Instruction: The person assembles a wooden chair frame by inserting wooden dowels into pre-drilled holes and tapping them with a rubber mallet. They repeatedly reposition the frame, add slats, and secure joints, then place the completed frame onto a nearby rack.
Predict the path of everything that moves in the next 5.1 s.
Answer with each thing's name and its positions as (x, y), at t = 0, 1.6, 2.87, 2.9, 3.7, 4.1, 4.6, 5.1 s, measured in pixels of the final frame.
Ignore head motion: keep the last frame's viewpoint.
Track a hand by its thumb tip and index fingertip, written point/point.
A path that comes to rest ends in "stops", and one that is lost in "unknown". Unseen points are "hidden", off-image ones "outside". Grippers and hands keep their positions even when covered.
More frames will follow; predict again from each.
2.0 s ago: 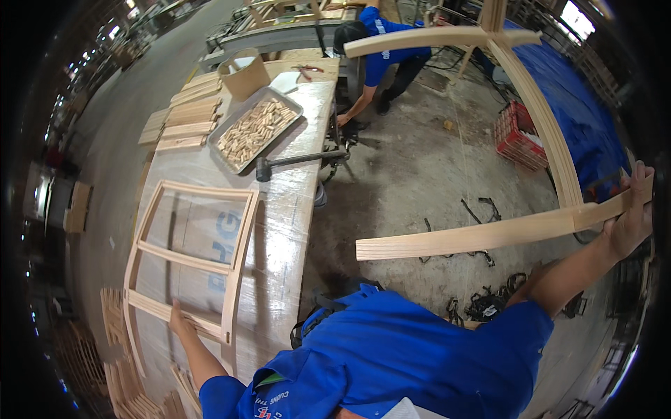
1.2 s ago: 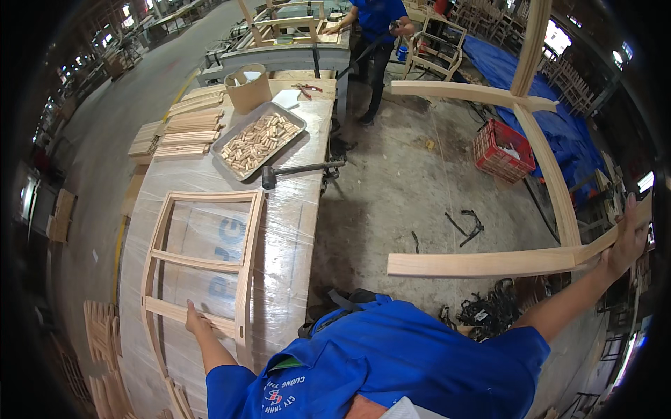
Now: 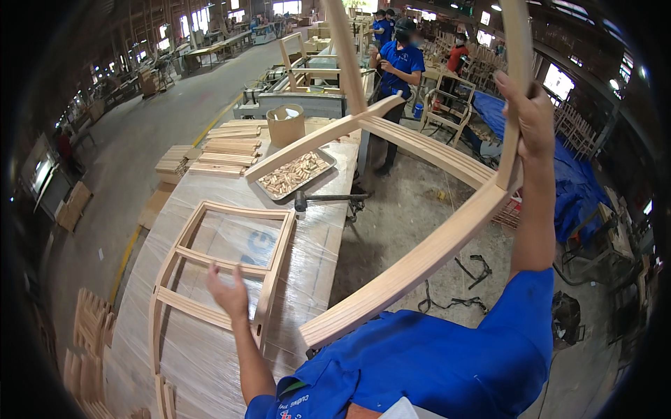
wooden chair leg assembly with projecting rails: (430, 149) hidden (215, 94) (205, 100) (111, 220) (106, 255) (108, 286) (99, 279)
right hand: (500, 79)/(507, 80) (277, 245)/(277, 202) (237, 162)/(238, 150) (230, 171)/(232, 159) (175, 275)/(171, 255) (177, 316)/(169, 289) (198, 349)/(182, 325) (188, 348)/(172, 323)

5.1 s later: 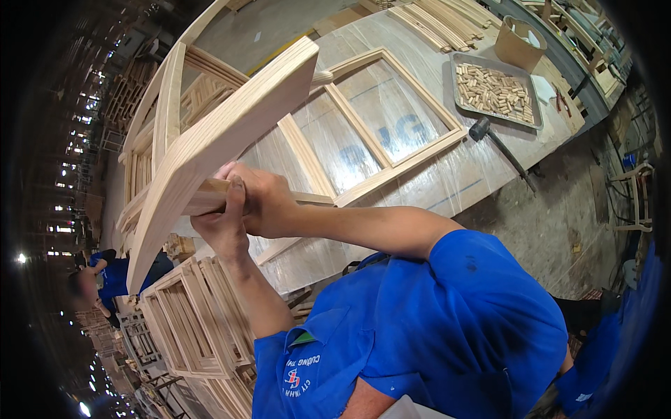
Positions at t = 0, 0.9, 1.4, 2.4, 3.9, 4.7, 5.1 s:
wooden chair leg assembly with projecting rails: (168, 115) (201, 97) (189, 108) (201, 115) (225, 82) (212, 128) (199, 142)
black rubber mallet: (498, 146) (498, 146) (498, 146) (494, 127) outside (421, 61) (514, 169)
left hand: (237, 179)/(223, 168) (267, 180)/(236, 167) (234, 196)/(205, 206) (284, 190)/(248, 189) (317, 181)/(301, 169) (293, 181)/(283, 175) (279, 175)/(277, 180)
right hand: (229, 212)/(227, 183) (312, 220)/(278, 177) (422, 168)/(417, 148) (501, 147)/(504, 158) outside unknown

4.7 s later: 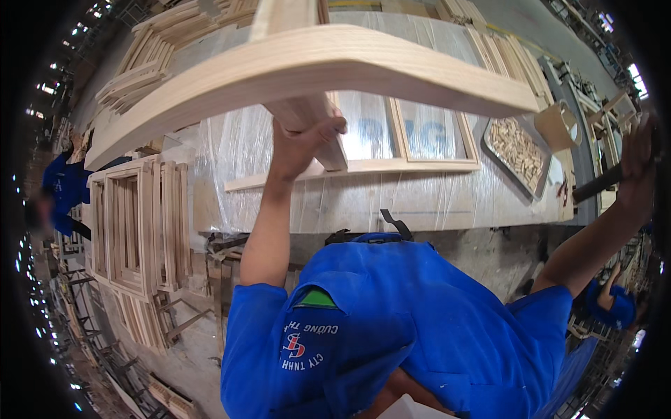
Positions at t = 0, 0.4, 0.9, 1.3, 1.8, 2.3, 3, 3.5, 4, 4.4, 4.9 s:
wooden chair leg assembly with projecting rails: (288, 21) (272, 23) (305, 36) (300, 44) (309, 41) (336, 7) outside outside outside outside outside
black rubber mallet: (521, 97) (527, 219) outside (439, 362) hidden hidden (380, 259) (366, 339) (366, 308) (378, 300) (365, 305)
left hand: (341, 120)/(328, 109) (334, 106)/(324, 110) (364, 115)/(347, 103) (367, 122)/(351, 103) (368, 129)/(354, 109) (372, 127)/(360, 113) (346, 119)/(349, 109) (340, 118)/(338, 124) stops

